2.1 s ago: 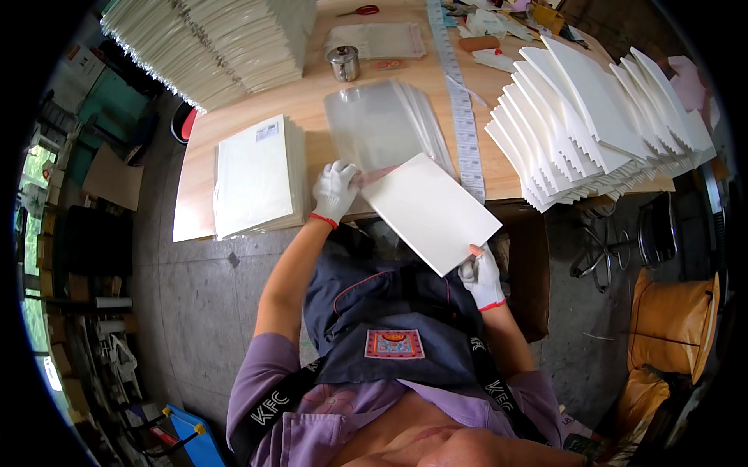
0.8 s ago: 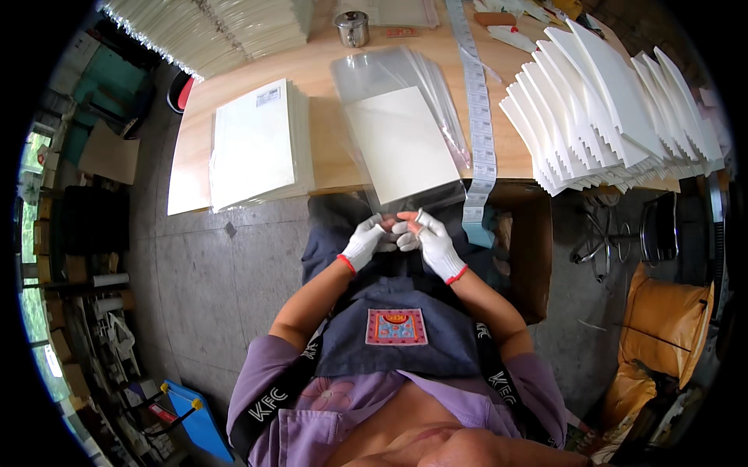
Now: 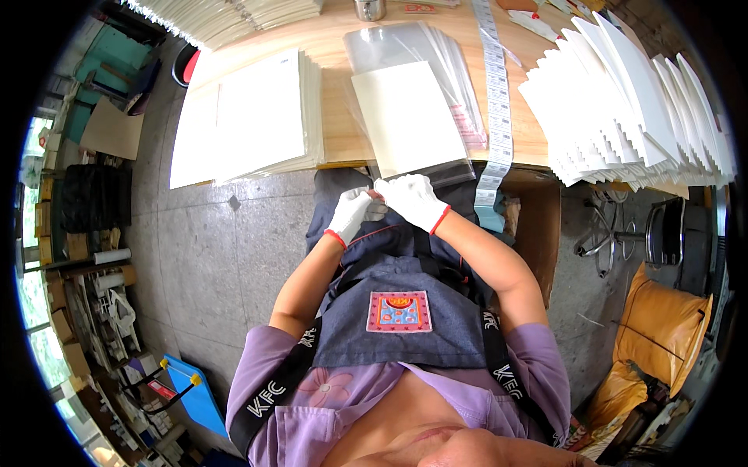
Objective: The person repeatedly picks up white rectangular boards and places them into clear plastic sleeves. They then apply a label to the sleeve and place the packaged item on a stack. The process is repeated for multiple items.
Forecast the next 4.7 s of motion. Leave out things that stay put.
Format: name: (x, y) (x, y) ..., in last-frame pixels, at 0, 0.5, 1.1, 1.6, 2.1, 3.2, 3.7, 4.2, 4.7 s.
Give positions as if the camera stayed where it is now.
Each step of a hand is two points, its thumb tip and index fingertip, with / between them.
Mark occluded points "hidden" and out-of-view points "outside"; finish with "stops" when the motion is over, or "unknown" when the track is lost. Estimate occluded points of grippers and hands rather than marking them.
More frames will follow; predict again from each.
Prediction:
white rectangular board: (408, 118) (410, 125) (406, 127) (395, 134) (397, 134) (397, 165) (395, 162) (260, 100) (259, 114)
clear plastic sleeve: (409, 124) (410, 132) (405, 130) (395, 135) (397, 135) (397, 165) (395, 162) (258, 102) (259, 114)
long strip of labels: (498, 91) (498, 91) (498, 91) (510, 110) (513, 123) (497, 77) stops
small barcode label: hidden hidden hidden hidden (488, 209) (413, 125) (410, 119) (279, 44) (276, 65)
left hand: (372, 190)/(380, 193) (362, 198)/(366, 201) (369, 195)/(369, 192) (357, 192)/(357, 187) (477, 199)/(478, 202) (361, 222)/(361, 223) (357, 215)/(361, 212) (217, 176)/(213, 161) (248, 211)/(243, 202)
right hand: (384, 197)/(386, 188) (546, 252)/(548, 250) (449, 179)/(451, 173) (496, 172)/(497, 172) (498, 225)/(504, 206) (424, 119)/(423, 121) (450, 166)/(460, 164) (319, 136)/(325, 142) (474, 147)/(458, 145)

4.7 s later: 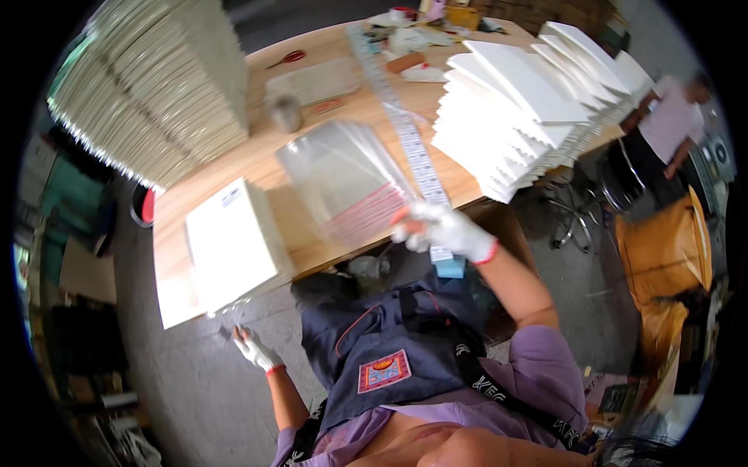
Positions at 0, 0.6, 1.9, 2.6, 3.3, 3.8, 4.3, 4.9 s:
white rectangular board: (528, 82) (522, 80) (401, 238) (387, 236) (359, 209) (359, 212) (358, 217) (355, 229)
clear plastic sleeve: (339, 181) (339, 181) (332, 176) (355, 201) (358, 212) (361, 216) (361, 223) (355, 231)
left hand: (243, 333)/(236, 326) (374, 258)/(363, 235) (331, 245)/(339, 232) (385, 285)/(388, 282) (354, 282)/(360, 284) (356, 283)/(362, 285) (342, 293)/(344, 279) (339, 283)/(338, 280)
right hand: (411, 217)/(398, 221) (571, 112)/(554, 116) (448, 256)/(438, 245) (416, 273)/(410, 267) (373, 258)/(367, 253) (381, 273)/(386, 273) (481, 253)/(486, 246) (406, 241)/(411, 243)

